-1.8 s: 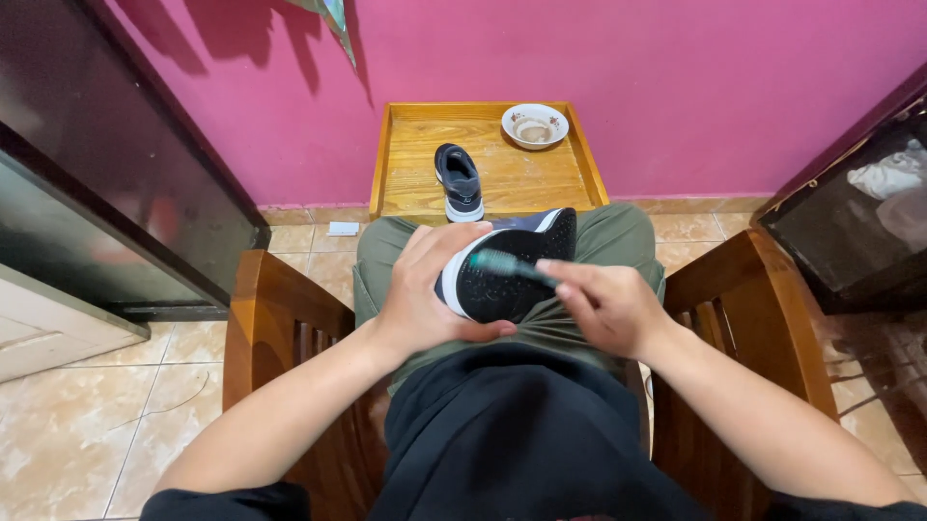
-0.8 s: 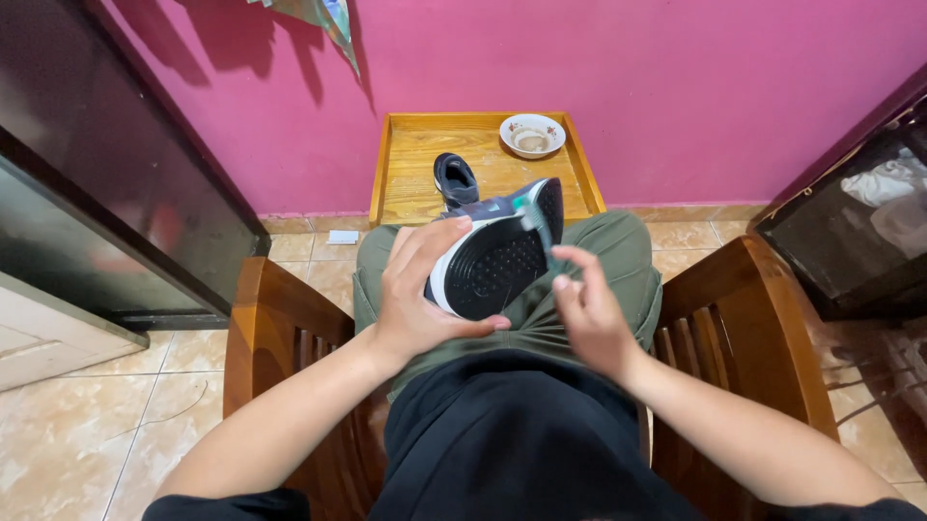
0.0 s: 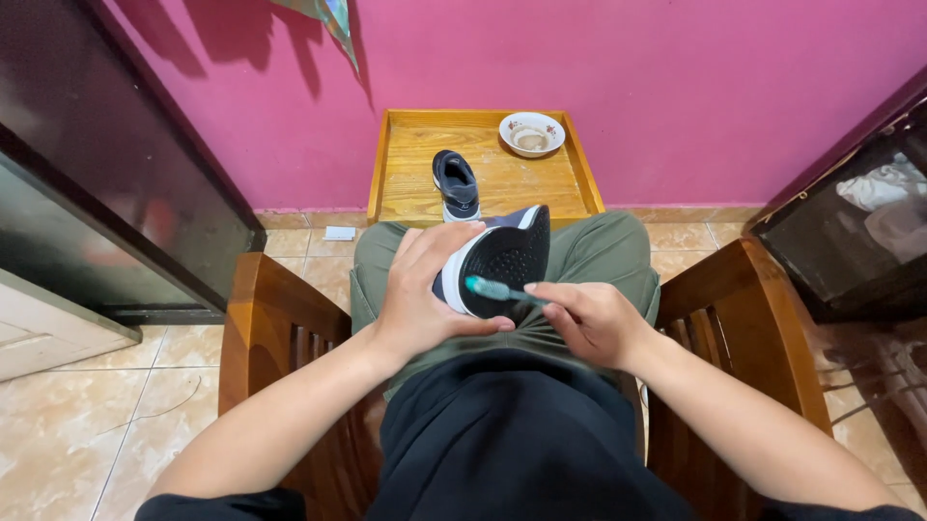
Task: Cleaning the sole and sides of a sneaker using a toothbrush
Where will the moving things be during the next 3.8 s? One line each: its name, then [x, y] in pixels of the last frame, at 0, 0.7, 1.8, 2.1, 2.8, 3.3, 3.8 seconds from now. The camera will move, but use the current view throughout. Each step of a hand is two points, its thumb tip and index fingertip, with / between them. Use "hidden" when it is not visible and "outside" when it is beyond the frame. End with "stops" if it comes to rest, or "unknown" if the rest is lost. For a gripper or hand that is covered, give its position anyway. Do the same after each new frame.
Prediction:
navy sneaker with white midsole: [494, 258] [476, 213] [485, 224] [491, 244] [479, 226] [501, 255] [502, 264]
green toothbrush: [519, 295] [519, 269] [526, 262] [510, 298] [540, 265] [518, 295] [534, 246]
left hand: [515, 324]/[483, 229] [487, 302]/[413, 210] [498, 304]/[439, 206] [513, 323]/[476, 221] [497, 312]/[446, 209] [518, 335]/[488, 235] [519, 336]/[490, 236]
right hand: [546, 307]/[525, 286] [540, 307]/[528, 281] [550, 297]/[541, 280] [536, 303]/[520, 287] [556, 280]/[548, 265] [546, 301]/[534, 284] [565, 273]/[551, 252]

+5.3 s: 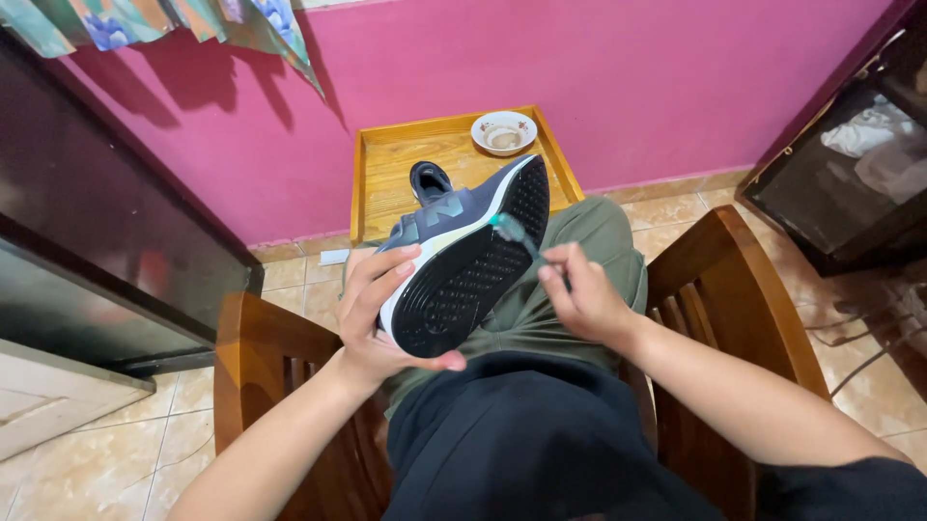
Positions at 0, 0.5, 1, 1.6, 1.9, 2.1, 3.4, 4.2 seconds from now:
green toothbrush: [530, 249] [548, 204] [506, 266] [526, 235] [506, 269] [545, 208] [483, 293] [474, 308]
left hand: [470, 363]/[413, 267] [460, 365]/[396, 264] [454, 348]/[390, 252] [464, 349]/[401, 252] [466, 347]/[400, 252] [466, 349]/[402, 255] [471, 335]/[409, 247] [485, 325]/[432, 241]
right hand: [543, 273]/[545, 258] [562, 247]/[557, 249] [524, 299]/[530, 284] [537, 266]/[542, 261] [522, 305]/[525, 290] [556, 248]/[555, 243] [505, 327]/[510, 316] [496, 328]/[497, 317]

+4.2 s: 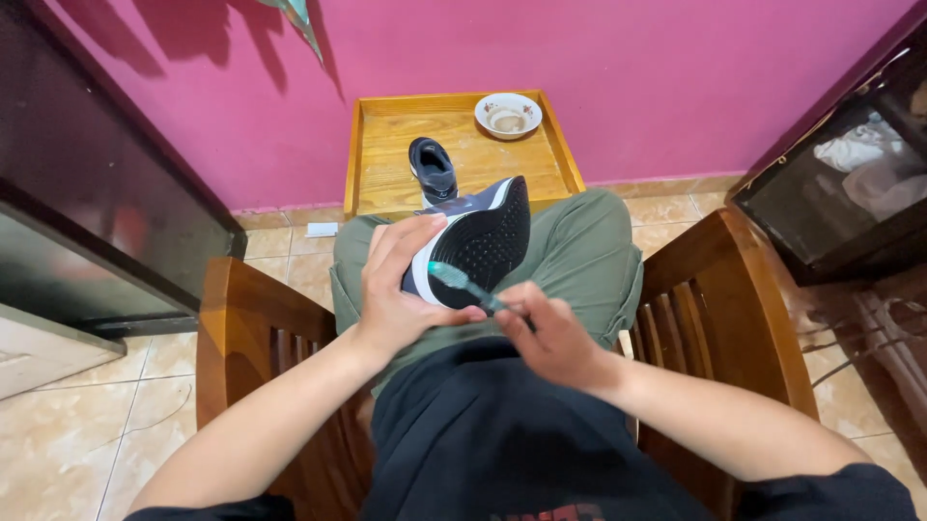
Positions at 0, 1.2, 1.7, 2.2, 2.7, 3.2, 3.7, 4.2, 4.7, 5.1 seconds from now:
navy sneaker with white midsole: [468, 240] [447, 209] [452, 217] [465, 232] [474, 238] [468, 229] [445, 211] [448, 211] [461, 224] [465, 231]
green toothbrush: [477, 292] [546, 213] [540, 242] [574, 180] [572, 183] [585, 179] [566, 204] [549, 214] [538, 228] [547, 225]
left hand: [491, 311]/[444, 219] [447, 302]/[370, 205] [435, 314]/[365, 209] [456, 344]/[393, 241] [461, 356]/[408, 261] [434, 345]/[365, 240] [407, 314]/[328, 210] [421, 309]/[345, 206] [457, 347]/[404, 252] [458, 355]/[460, 324]
right hand: [497, 315]/[499, 304] [550, 252]/[538, 255] [543, 265]/[539, 265] [582, 215]/[567, 235] [575, 226]/[560, 242] [590, 216]/[577, 229] [567, 238]/[565, 239] [559, 244]/[558, 244] [544, 255]/[547, 255] [550, 261]/[550, 256]

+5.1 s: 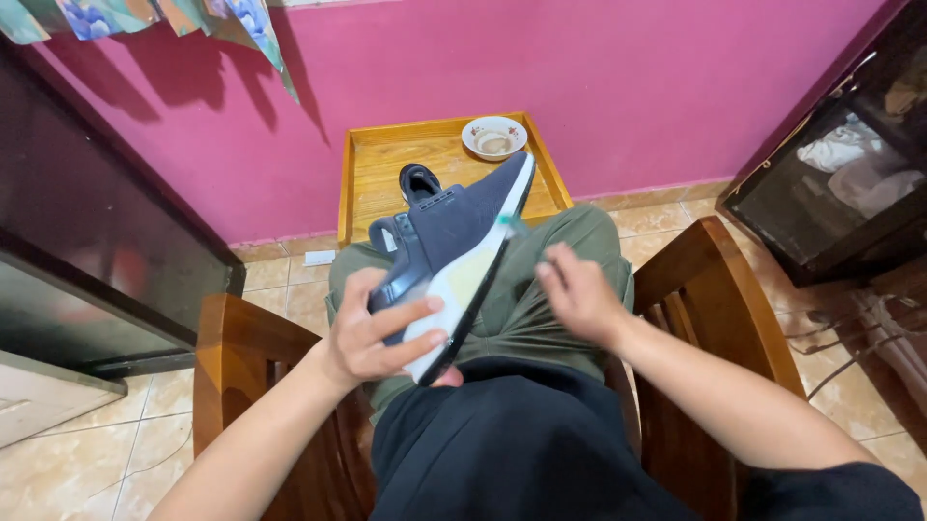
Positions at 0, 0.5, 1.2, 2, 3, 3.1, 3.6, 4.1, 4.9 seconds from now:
navy sneaker with white midsole: [446, 255] [441, 238] [469, 254] [463, 254] [468, 252] stops
green toothbrush: [532, 242] [521, 261] [593, 224] [549, 260] [559, 235] [540, 263] [576, 225] [581, 213] [606, 183]
left hand: [446, 376]/[446, 346] [443, 338]/[449, 353] [426, 348]/[456, 375] [431, 346]/[457, 367] [452, 340]/[462, 356] [453, 341]/[467, 357] [454, 345]/[474, 362] [448, 342]/[473, 362] [443, 344]/[464, 364]
right hand: [537, 276]/[538, 272] [544, 274]/[542, 261] [599, 229]/[592, 223] [567, 262]/[567, 251] [583, 230]/[584, 219] [559, 256]/[559, 245] [591, 221]/[595, 213] [594, 219]/[590, 210] [622, 191]/[614, 185]

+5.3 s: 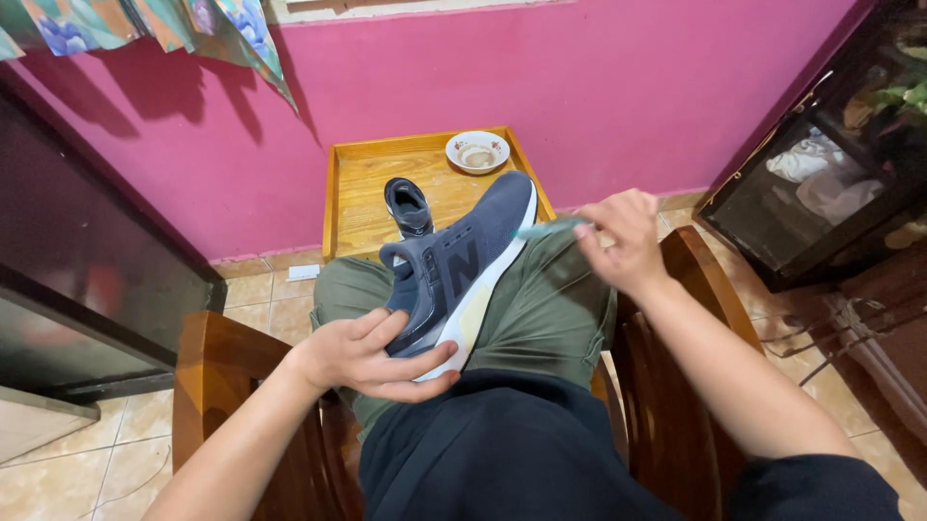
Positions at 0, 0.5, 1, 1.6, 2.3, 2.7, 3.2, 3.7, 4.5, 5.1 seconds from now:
navy sneaker with white midsole: [459, 265] [453, 265] [455, 267] [449, 262] [430, 243] [434, 242] [428, 246] [424, 248] [443, 250] [429, 246]
green toothbrush: [558, 226] [526, 263] [575, 215] [550, 226] [495, 291] [479, 308] [505, 246] [530, 222] [488, 298] [497, 271]
left hand: [441, 359]/[453, 372] [441, 353]/[449, 368] [439, 359]/[449, 376] [443, 353]/[449, 367] [440, 345]/[437, 350] [433, 344]/[440, 357] [420, 337]/[442, 356] [416, 335]/[442, 353] [433, 335]/[447, 354] [424, 330]/[446, 346]
right hand: [574, 226]/[574, 217] [546, 254]/[549, 242] [592, 214]/[585, 210] [562, 231]/[557, 223] [507, 296]/[501, 287] [500, 311]/[494, 300] [528, 264]/[524, 254] [542, 243]/[542, 231] [509, 306]/[505, 297] [516, 289]/[513, 276]

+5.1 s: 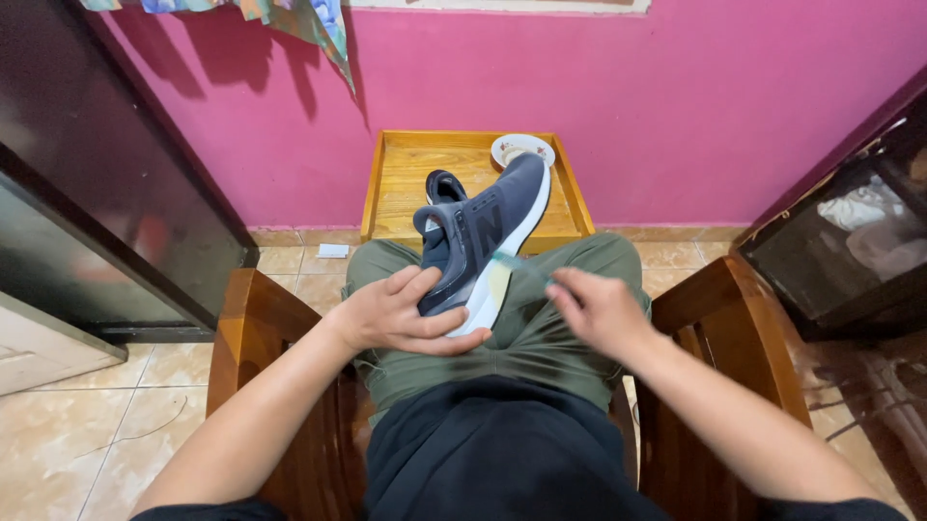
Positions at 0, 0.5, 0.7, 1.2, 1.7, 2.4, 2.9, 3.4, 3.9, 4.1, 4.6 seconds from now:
navy sneaker with white midsole: [481, 236] [479, 228] [469, 229] [488, 247] [494, 256] [495, 250] [488, 242] [479, 232] [486, 239] [476, 235] [477, 242]
green toothbrush: [535, 272] [519, 293] [556, 238] [594, 222] [598, 221] [606, 220] [586, 223] [559, 244] [532, 270] [515, 308] [537, 272]
left hand: [464, 317]/[484, 336] [456, 307]/[480, 331] [456, 306]/[476, 330] [459, 327]/[474, 356] [458, 328]/[477, 359] [467, 326]/[472, 349] [468, 327]/[469, 340] [465, 314]/[472, 333] stops
right hand: [551, 293]/[550, 280] [541, 307]/[540, 293] [572, 263]/[573, 248] [604, 240]/[607, 229] [604, 243]/[603, 231] [615, 241]/[604, 206] [600, 246]/[592, 226] [572, 266]/[563, 248] [557, 290]/[546, 275] [541, 321]/[525, 305] [558, 285]/[542, 269]

